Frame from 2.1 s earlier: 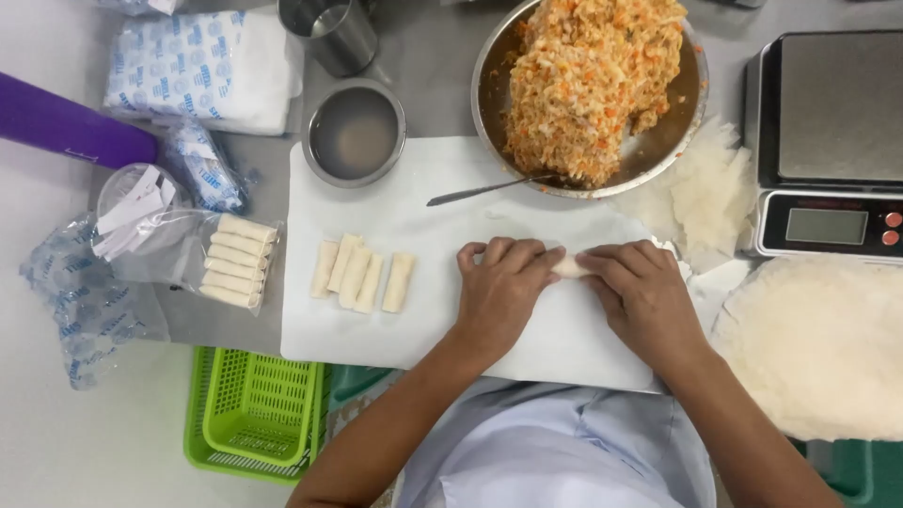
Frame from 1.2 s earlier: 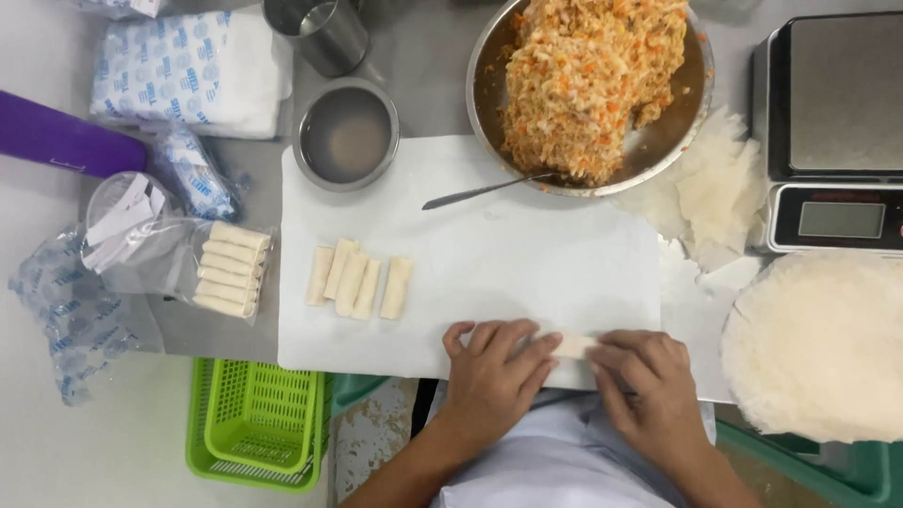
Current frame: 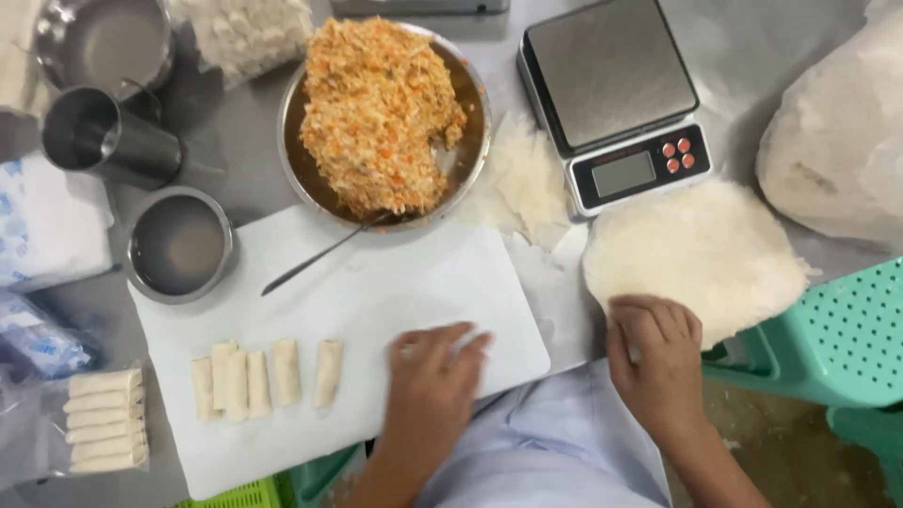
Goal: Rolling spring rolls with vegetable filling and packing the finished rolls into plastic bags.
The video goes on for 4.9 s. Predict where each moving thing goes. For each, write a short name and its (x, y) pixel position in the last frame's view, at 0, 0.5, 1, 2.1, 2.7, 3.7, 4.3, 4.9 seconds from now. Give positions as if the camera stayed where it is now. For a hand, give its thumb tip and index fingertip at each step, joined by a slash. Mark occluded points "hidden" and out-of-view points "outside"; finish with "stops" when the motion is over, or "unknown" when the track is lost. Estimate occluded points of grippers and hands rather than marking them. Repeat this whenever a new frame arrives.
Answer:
spring roll wrapper / spring roll: (691, 265) (526, 355) (478, 309) (536, 379) (482, 300) (496, 315) (504, 319) (500, 327)
left hand: (482, 355)/(489, 342) (479, 302)/(472, 298) (535, 380)/(525, 360) (529, 434)/(538, 436) (540, 372)/(529, 361) (512, 362)/(516, 369) (552, 373)/(554, 367) (542, 363)/(524, 329)
right hand: (616, 322)/(611, 320) (590, 372)/(602, 352) (548, 355)/(545, 358) (595, 390)/(586, 337) (560, 376)/(558, 369) (554, 359)/(558, 340) (539, 397)/(557, 355) (555, 356)/(556, 358)

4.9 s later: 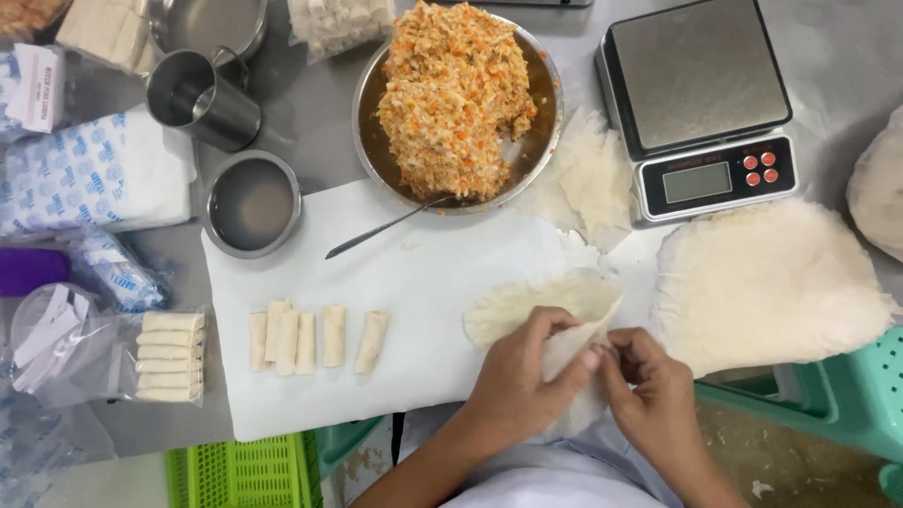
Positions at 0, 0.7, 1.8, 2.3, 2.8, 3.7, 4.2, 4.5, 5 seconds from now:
spring roll wrapper / spring roll: (547, 317) (532, 319) (549, 364) (548, 369) (541, 361) (549, 358) (556, 356) (536, 331) (505, 336)
thin round wrapper: hidden hidden hidden hidden hidden hidden (612, 332) (639, 313) (751, 284)
left hand: (590, 356)/(573, 322) (555, 331)/(562, 331) (529, 366)/(548, 343) (536, 355)/(543, 340) (535, 366)/(565, 330) (543, 340)/(536, 338) (507, 360)/(522, 316) (484, 318)/(477, 312) (492, 336)/(500, 316)
right hand: (600, 354)/(600, 356) (580, 342)/(584, 333) (580, 317)/(585, 322) (574, 332)/(572, 323) (572, 344)/(582, 309) (577, 341)/(588, 298) (630, 311)/(641, 301) (685, 287)/(694, 292) (732, 302)/(811, 261)

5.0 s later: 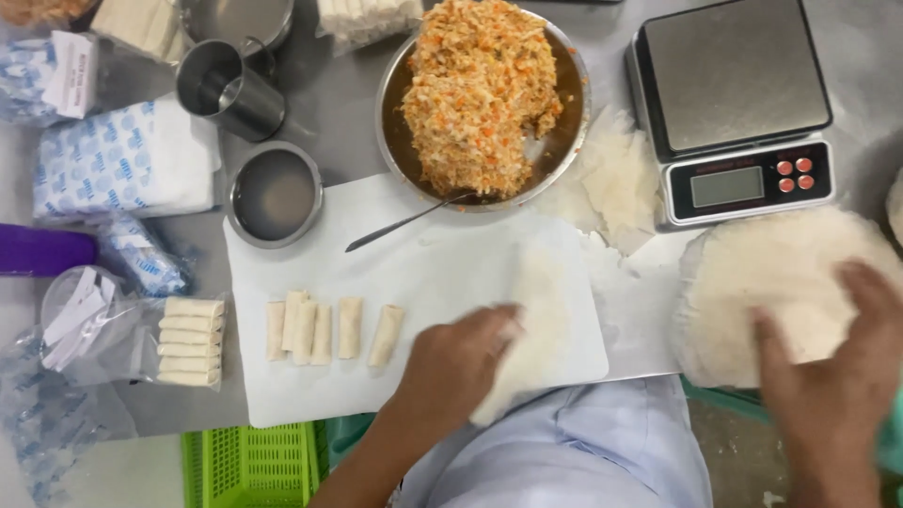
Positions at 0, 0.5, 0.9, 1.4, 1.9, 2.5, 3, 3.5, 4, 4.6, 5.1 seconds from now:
spring roll wrapper / spring roll: (525, 336) (558, 289) (549, 292) (547, 293) (549, 297) (556, 302) (587, 329) (579, 348) (580, 332) (586, 337) (563, 342)
left hand: (513, 335)/(520, 315) (532, 275)/(535, 251) (595, 348)/(596, 339) (572, 333)/(574, 337) (587, 338)/(591, 336) (621, 360)/(608, 330) (575, 354)/(598, 335) (559, 317)/(555, 316) (630, 372)/(610, 322) (599, 341)/(587, 323) (531, 299)/(530, 302)
right hand: (762, 312)/(850, 272) (627, 351)/(617, 319) (606, 350)/(613, 336) (607, 355)/(615, 338) (599, 350)/(600, 353) (614, 352)/(627, 370) (628, 340)/(642, 325) (637, 338)/(631, 340) (612, 354)/(616, 348) (616, 332)/(624, 328) (669, 319)/(662, 323)

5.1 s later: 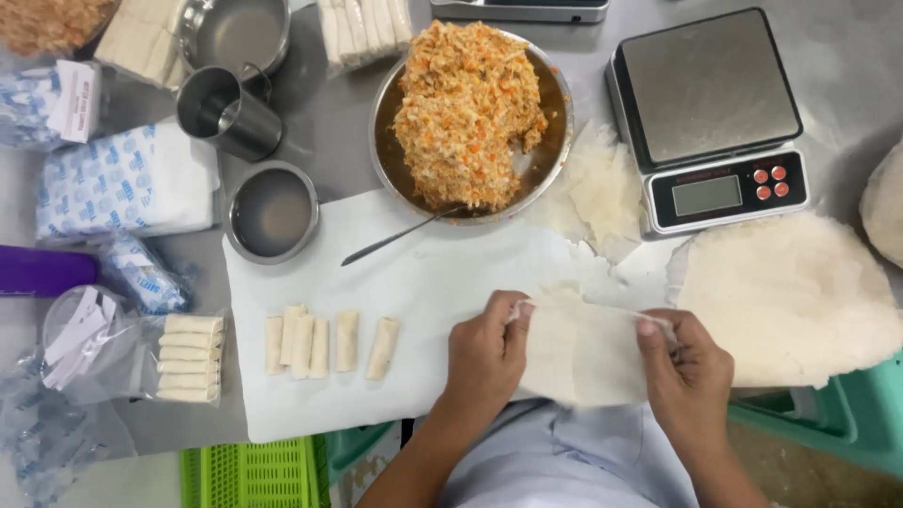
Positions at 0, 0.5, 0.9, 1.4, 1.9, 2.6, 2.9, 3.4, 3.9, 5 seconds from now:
spring roll wrapper / spring roll: (553, 350) (491, 323) (524, 378) (514, 322) (502, 309) stops
thin round wrapper: (614, 356) (679, 335) (743, 315) stops
metal fork: (405, 233) (405, 233) (405, 233) (405, 233) (405, 233) (378, 244) (410, 237) (450, 283) (466, 362) (413, 240)
left hand: (520, 309)/(520, 312) (461, 301)/(467, 293) (456, 338)/(464, 325) (450, 336)/(467, 324) (404, 237)/(414, 225) (394, 220)/(404, 213) (426, 215)/(427, 209) (434, 297)/(453, 284) (426, 387)/(455, 370) (402, 241)/(412, 245)

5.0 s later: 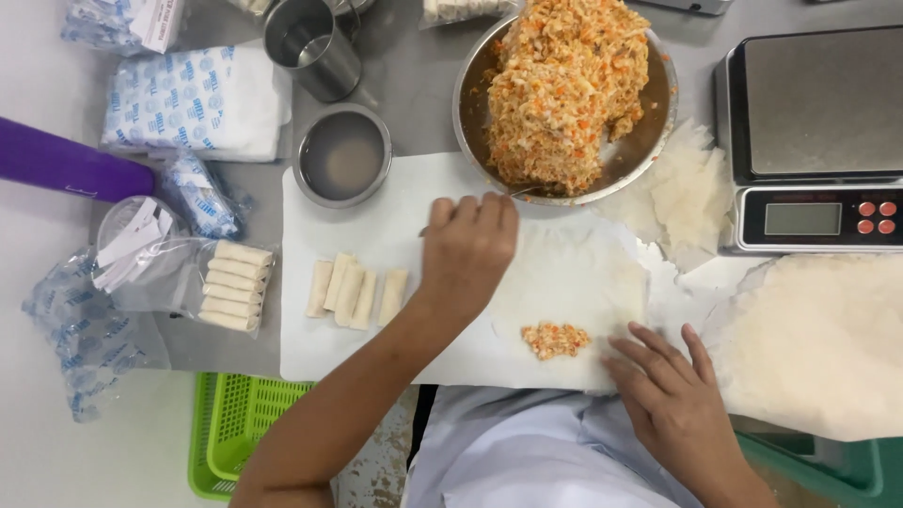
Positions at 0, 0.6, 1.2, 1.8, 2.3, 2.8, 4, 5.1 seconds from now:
spring roll wrapper / spring roll: (567, 299) (562, 280) (557, 279) (581, 278) (567, 278) (562, 281) (565, 313) (571, 297)
left hand: (487, 201)/(496, 206) (521, 316)/(518, 303) (528, 314)/(531, 298) (539, 312)/(552, 309) (526, 312)/(551, 301) (422, 210)/(454, 197) (536, 310)/(599, 282) (560, 317)/(561, 310)
right hand: (622, 379)/(605, 362) (611, 301)/(602, 298) (568, 310)/(561, 304) (638, 330)/(638, 310) (580, 343)/(560, 316) (595, 331)/(553, 305) (575, 357)/(556, 324) (592, 313)/(586, 310)

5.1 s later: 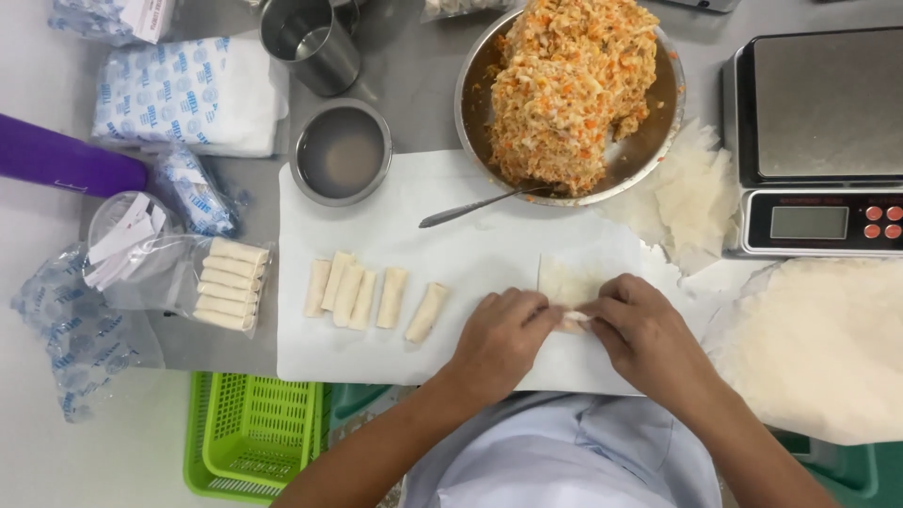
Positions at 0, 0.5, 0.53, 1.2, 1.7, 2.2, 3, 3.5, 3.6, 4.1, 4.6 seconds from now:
spring roll wrapper / spring roll: (571, 303) (576, 292) (577, 290) (573, 279) (575, 262) (565, 355) (466, 320) (409, 301) stops
thin round wrapper: (810, 350) (810, 350) (810, 350) (810, 350) (810, 350) (810, 350) (810, 350) (863, 338) (755, 327) (620, 346) (558, 300)
left hand: (559, 323)/(560, 316) (573, 307)/(574, 304) (573, 307)/(572, 304) (556, 283)/(560, 265) (558, 276)/(562, 258) (544, 356)/(550, 345) (421, 313)/(420, 307) (505, 330)/(507, 302) (587, 386)/(587, 330) (531, 329)/(560, 325) (648, 357)/(709, 346)
right hand: (591, 319)/(586, 315) (592, 302)/(590, 299) (595, 302)/(592, 299) (599, 289)/(597, 283) (595, 279)/(590, 266) (593, 377)/(583, 344) (583, 379)/(581, 357) (728, 364)/(724, 358) (707, 386)/(699, 383) (665, 378)/(672, 377) (547, 437)/(524, 422)

